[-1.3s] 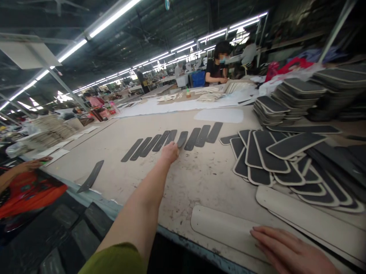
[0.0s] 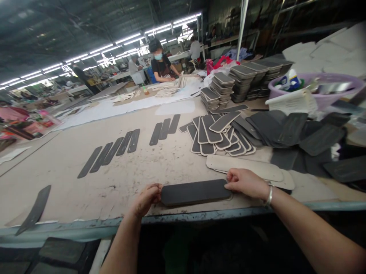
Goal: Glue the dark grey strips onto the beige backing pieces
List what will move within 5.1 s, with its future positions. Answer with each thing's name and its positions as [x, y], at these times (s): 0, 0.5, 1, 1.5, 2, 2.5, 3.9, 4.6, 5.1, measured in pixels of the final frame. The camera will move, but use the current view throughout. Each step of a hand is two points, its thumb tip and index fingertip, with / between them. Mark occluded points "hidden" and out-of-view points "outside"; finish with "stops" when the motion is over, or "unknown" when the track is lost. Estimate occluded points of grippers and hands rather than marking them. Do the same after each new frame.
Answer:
left hand: [162, 193]/[164, 193] [167, 190]/[164, 194] [166, 193]/[165, 194] [166, 193]/[165, 194] [167, 193]/[165, 195] [166, 194]/[162, 192] [167, 192]/[163, 194] [166, 193]/[163, 194] [153, 187]/[150, 187]
right hand: [227, 186]/[229, 183] [226, 188]/[230, 185] [226, 188]/[230, 186] [226, 188]/[228, 185] [226, 189]/[227, 185] [225, 190]/[229, 187] [226, 188]/[226, 186] [192, 222]/[189, 193] [216, 217]/[214, 188]

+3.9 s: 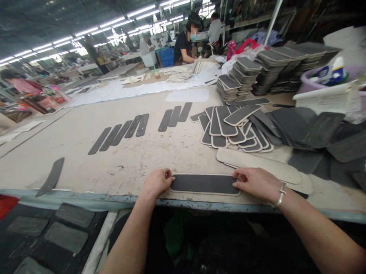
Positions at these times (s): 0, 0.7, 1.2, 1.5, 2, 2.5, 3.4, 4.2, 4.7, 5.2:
beige backing piece: [205, 185] [205, 185] [205, 185] [205, 185] [205, 185] [205, 185] [208, 173] [230, 144] [243, 112] [243, 112]
dark grey strip: [205, 183] [203, 184] [203, 184] [203, 184] [203, 184] [203, 184] [208, 173] [229, 144] [243, 112] [243, 112]
beige backing piece: [257, 164] [257, 164] [257, 164] [257, 164] [257, 164] [257, 164] [257, 164] [257, 164] [249, 162] [245, 160]
left hand: [173, 179]/[170, 179] [173, 179]/[169, 179] [161, 171]/[158, 172] [219, 213]/[214, 180] [187, 193]/[183, 170] [186, 187]/[184, 175] [179, 167]/[179, 164] [176, 150]/[181, 150] [188, 154]/[188, 154] [182, 156]/[183, 155]
right hand: [236, 182]/[236, 181] [198, 210]/[197, 182] [221, 208]/[223, 181] [223, 209]/[224, 181] [221, 205]/[224, 179] [224, 193]/[229, 172] [244, 171]/[241, 176] [274, 149]/[268, 158] [254, 172]/[253, 157] [254, 163]/[253, 156]

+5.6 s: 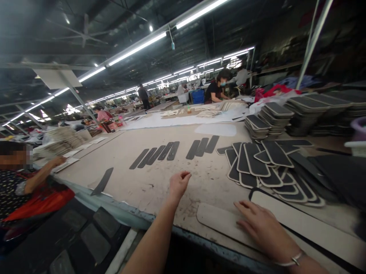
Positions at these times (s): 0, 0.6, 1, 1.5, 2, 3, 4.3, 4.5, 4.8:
dark grey strip: [193, 150] [193, 150] [194, 148] [201, 177] [228, 208] [240, 228] stops
left hand: [190, 175]/[190, 174] [192, 160]/[191, 161] [191, 158]/[190, 158] [182, 176]/[182, 176] [191, 195]/[193, 195] [204, 207]/[198, 208] [202, 208]/[200, 209] [202, 208]/[199, 206] [202, 209]/[198, 206]
right hand: [242, 221]/[235, 207] [247, 230]/[235, 213] [253, 227]/[239, 209] [260, 205]/[252, 193] [280, 215]/[275, 219] [291, 243]/[292, 249] [286, 237]/[292, 248] stops

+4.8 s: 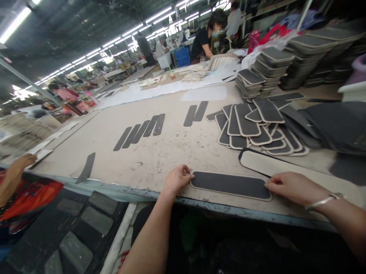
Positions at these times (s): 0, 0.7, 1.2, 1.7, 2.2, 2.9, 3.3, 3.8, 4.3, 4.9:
left hand: [192, 176]/[189, 175] [194, 174]/[193, 171] [193, 174]/[193, 172] [194, 175]/[193, 171] [190, 172]/[193, 171] [208, 173]/[209, 173] [208, 173]/[209, 174] [216, 181]/[217, 173] [231, 200]/[228, 181] [197, 173]/[199, 171]
right hand: [267, 186]/[274, 194] [267, 185]/[273, 193] [270, 185]/[273, 193] [273, 176]/[278, 184] [234, 178]/[233, 178] stops

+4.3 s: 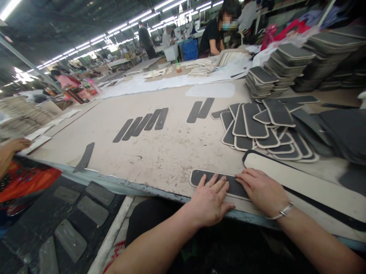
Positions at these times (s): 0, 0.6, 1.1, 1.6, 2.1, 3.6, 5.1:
left hand: [233, 203]/[231, 184] [199, 172]/[201, 170] [199, 171]/[200, 172] [199, 170]/[201, 170] [198, 170]/[199, 168] [220, 192]/[224, 189] [201, 181]/[199, 172]
right hand: [238, 180]/[236, 179] [238, 180]/[237, 179] [239, 180]/[237, 179] [252, 177]/[252, 179] [251, 176]/[253, 181] [237, 210]/[240, 183] [261, 195]/[267, 175]

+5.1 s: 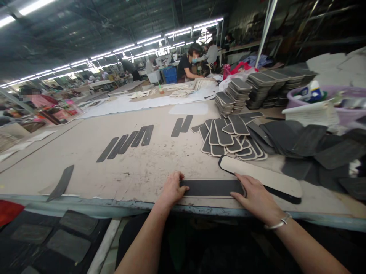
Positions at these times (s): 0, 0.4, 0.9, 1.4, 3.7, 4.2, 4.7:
beige backing piece: [212, 188] [214, 194] [217, 180] [215, 177] [230, 124] stops
dark grey strip: [212, 187] [214, 194] [217, 180] [215, 177] [230, 123] stops
beige backing piece: [261, 177] [261, 177] [261, 177] [261, 177] [207, 188] [201, 189] [202, 188]
left hand: [187, 188]/[184, 180] [186, 191]/[185, 185] [183, 174]/[182, 172] [183, 172]/[184, 172] [162, 163]/[166, 164] [145, 148]/[146, 149] [149, 142]/[148, 143]
right hand: [234, 190]/[235, 174] [234, 196]/[236, 173] [245, 179]/[240, 176] [242, 179]/[243, 183] [216, 184]/[211, 177] [214, 197]/[206, 182] [219, 197]/[210, 181]

